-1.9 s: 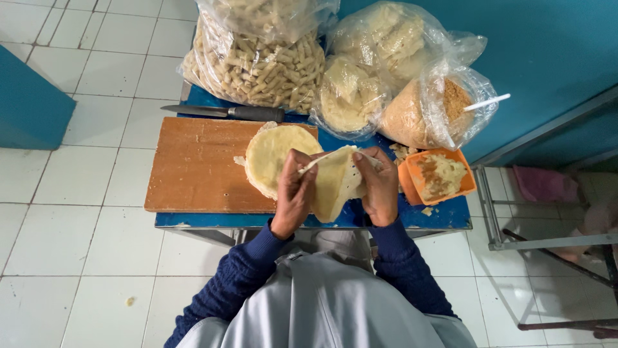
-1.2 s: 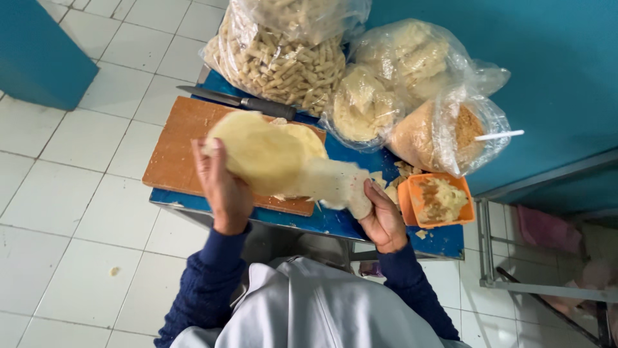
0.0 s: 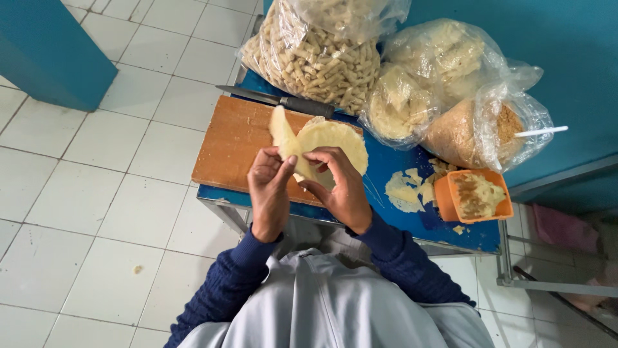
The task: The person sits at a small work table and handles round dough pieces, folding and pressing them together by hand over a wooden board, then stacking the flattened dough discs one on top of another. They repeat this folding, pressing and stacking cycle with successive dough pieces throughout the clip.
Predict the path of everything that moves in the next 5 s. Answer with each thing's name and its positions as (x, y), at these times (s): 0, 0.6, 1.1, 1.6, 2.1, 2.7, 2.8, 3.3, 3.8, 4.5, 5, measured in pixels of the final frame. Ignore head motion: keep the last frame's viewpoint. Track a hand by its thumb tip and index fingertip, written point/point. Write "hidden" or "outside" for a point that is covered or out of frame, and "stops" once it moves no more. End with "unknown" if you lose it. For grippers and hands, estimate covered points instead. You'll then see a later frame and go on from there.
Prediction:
thin round dough wrapper: (289, 145) (313, 148) (313, 160) (315, 160) (326, 157) (365, 170) (369, 169) (431, 170) (414, 184) (400, 177) (376, 181)
thin ragged dough wrapper: hidden hidden hidden hidden hidden (352, 165) (354, 162) (346, 158) (336, 155) (329, 153) (329, 153)
left hand: (291, 158)/(285, 150) (312, 161)/(306, 160) (304, 153)/(304, 151) (296, 148)/(295, 146) (288, 144)/(284, 139) (339, 140)/(334, 142) (337, 136)/(328, 140) (322, 132)/(315, 134) (326, 135)/(321, 115) (306, 162)/(303, 126) (379, 180)/(373, 161)
right hand: (306, 181)/(312, 157) (320, 167)/(320, 160) (329, 158)/(324, 161) (342, 147)/(334, 142) (359, 144)/(349, 138) (398, 150)/(387, 157) (404, 153)/(391, 159) (456, 166)/(442, 171) (440, 173)/(426, 175) (423, 165)/(411, 160) (404, 161)/(391, 151)

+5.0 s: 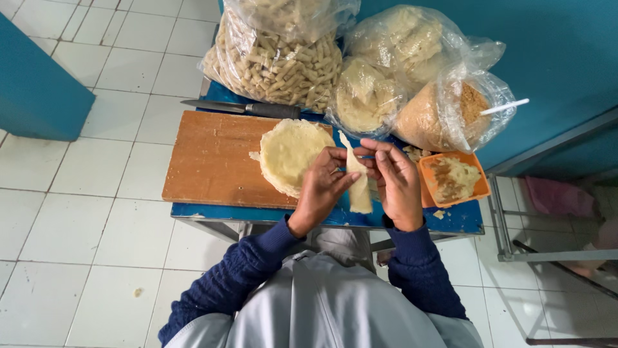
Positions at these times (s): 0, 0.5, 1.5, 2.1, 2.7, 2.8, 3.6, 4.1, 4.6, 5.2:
thin round dough wrapper: (356, 176) (351, 170) (352, 177) (355, 172) (358, 178) (359, 176) (358, 185) (347, 184) (324, 167) (271, 144)
thin torn dough wrapper: hidden hidden hidden hidden hidden hidden (372, 186) (345, 175) (319, 153) (348, 168)
left hand: (359, 174)/(351, 156) (350, 171)/(348, 159) (346, 179)/(344, 178) (342, 170)/(336, 163) (348, 168)/(347, 162) (355, 174)/(352, 168) (351, 155)/(347, 159) (351, 148)/(350, 149) (323, 140)/(315, 135) (243, 122)/(249, 125)
right hand: (381, 152)/(367, 143) (364, 168)/(362, 171) (379, 173)/(369, 172) (366, 169)/(365, 166) (373, 178)/(373, 161) (370, 177)/(375, 157) (386, 159)/(381, 161) (364, 156)/(365, 155) (364, 160)/(358, 148) (391, 158)/(375, 150)

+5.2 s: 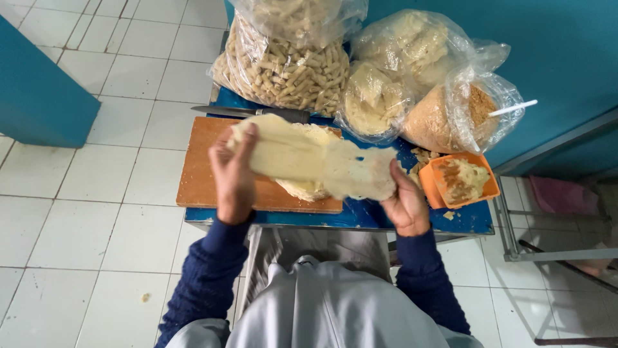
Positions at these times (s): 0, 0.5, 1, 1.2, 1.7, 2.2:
thin round dough wrapper: (280, 148) (205, 146) (253, 133) (312, 143) (319, 160) (317, 162)
thin torn dough wrapper: (359, 171) (304, 158) (300, 169) (300, 169) hidden hidden
left hand: (252, 127)/(258, 130) (180, 130)/(190, 119) (242, 125)/(257, 116) (293, 130)/(310, 124) (296, 143)/(298, 140) (296, 137)/(297, 138)
right hand: (397, 160)/(381, 153) (309, 177)/(296, 162) (316, 186)/(308, 159) (346, 149)/(327, 134) (339, 149)/(346, 149) (336, 146)/(344, 145)

